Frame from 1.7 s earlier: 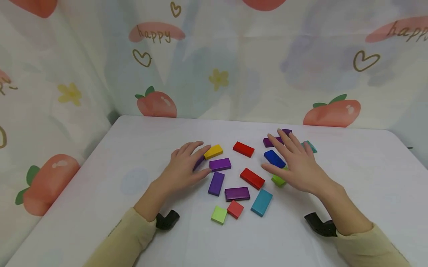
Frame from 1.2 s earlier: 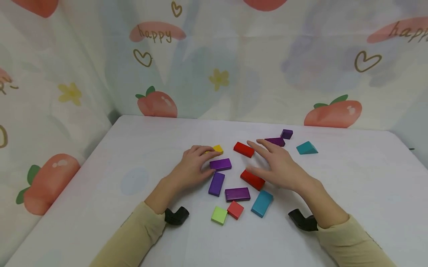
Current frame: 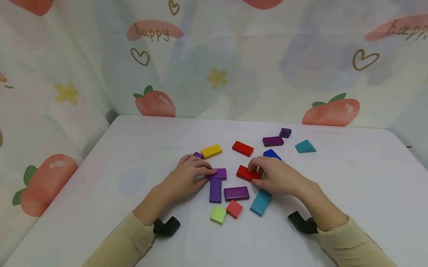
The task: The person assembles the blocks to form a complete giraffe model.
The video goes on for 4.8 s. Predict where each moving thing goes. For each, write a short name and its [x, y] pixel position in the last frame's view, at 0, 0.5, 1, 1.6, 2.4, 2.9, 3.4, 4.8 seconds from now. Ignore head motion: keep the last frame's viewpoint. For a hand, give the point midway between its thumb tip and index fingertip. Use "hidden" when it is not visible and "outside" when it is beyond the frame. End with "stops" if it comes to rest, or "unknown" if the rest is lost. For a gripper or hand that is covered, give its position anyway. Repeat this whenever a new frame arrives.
red rectangular block: [248, 174] [235, 165] [223, 169] [215, 172] stops
yellow rectangular block: [211, 151] [211, 151] [211, 151] [211, 151] [211, 151] [211, 151] [211, 151] [236, 181]
right hand: [258, 177] [247, 169] [234, 172] [232, 171] [232, 168] [232, 146] [223, 150] [248, 181]

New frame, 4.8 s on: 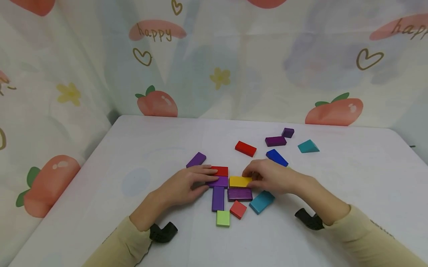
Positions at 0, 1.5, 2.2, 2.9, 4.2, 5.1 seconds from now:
teal rectangular block: [261, 202] [262, 202] [244, 169] [239, 173] stops
right hand: [251, 182] [269, 199] [255, 170] [250, 176] [248, 178] [243, 194]

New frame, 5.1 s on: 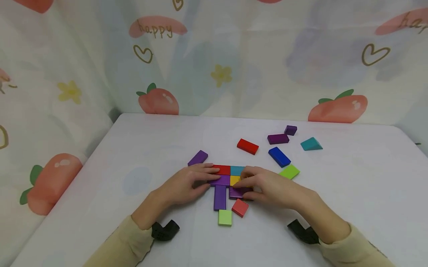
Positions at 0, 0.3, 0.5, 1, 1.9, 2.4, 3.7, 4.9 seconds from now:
dark purple rectangular block: [239, 193] [243, 199] [253, 204] [256, 204] [250, 201] [251, 200] [251, 207] [251, 207]
red square block: [240, 208] [243, 215] [245, 225] stops
right hand: [245, 192] [250, 198] [259, 203] [262, 208] [257, 200] [254, 187] [252, 191] [253, 196]

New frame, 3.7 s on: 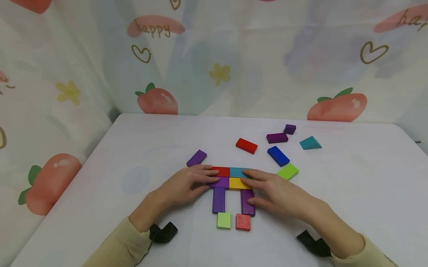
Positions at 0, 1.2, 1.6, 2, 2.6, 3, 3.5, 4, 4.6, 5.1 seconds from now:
light green square block: [223, 220] [223, 220] [223, 220] [223, 220] [223, 220] [223, 220] [223, 220] [224, 229] [211, 228] [211, 224]
left hand: [222, 184] [224, 189] [224, 210] [219, 210] [215, 208] [217, 196] [230, 209] [233, 230] [217, 232] [218, 230]

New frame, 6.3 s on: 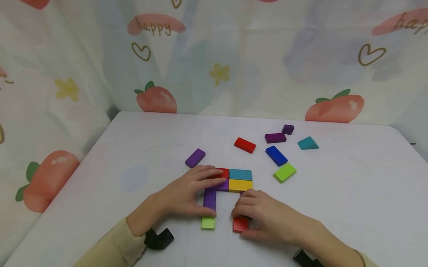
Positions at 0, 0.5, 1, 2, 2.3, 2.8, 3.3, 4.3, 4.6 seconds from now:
red square block: [241, 224] [250, 229] [250, 232] [249, 226] stops
lime green rectangular block: [285, 173] [285, 173] [285, 173] [285, 173] [285, 173] [285, 173] [284, 173] [266, 178] [260, 178]
right hand: [242, 227] [250, 232] [256, 234] [257, 231] [257, 230] [258, 218] [281, 176] [271, 181] [267, 181]

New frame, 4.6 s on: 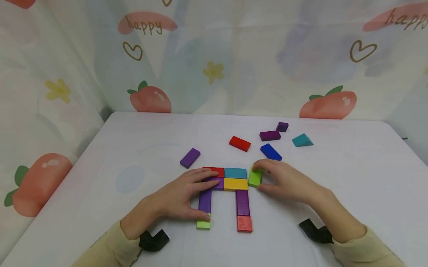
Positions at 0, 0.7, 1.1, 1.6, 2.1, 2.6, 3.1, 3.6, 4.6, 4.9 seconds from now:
blue rectangular block: [271, 153] [271, 153] [271, 153] [271, 153] [272, 154] [272, 154] [267, 159] [263, 160] stops
right hand: [262, 179] [273, 156] [260, 176] [260, 179] [272, 158] [276, 156] [274, 159] [269, 158] [268, 148] [259, 142]

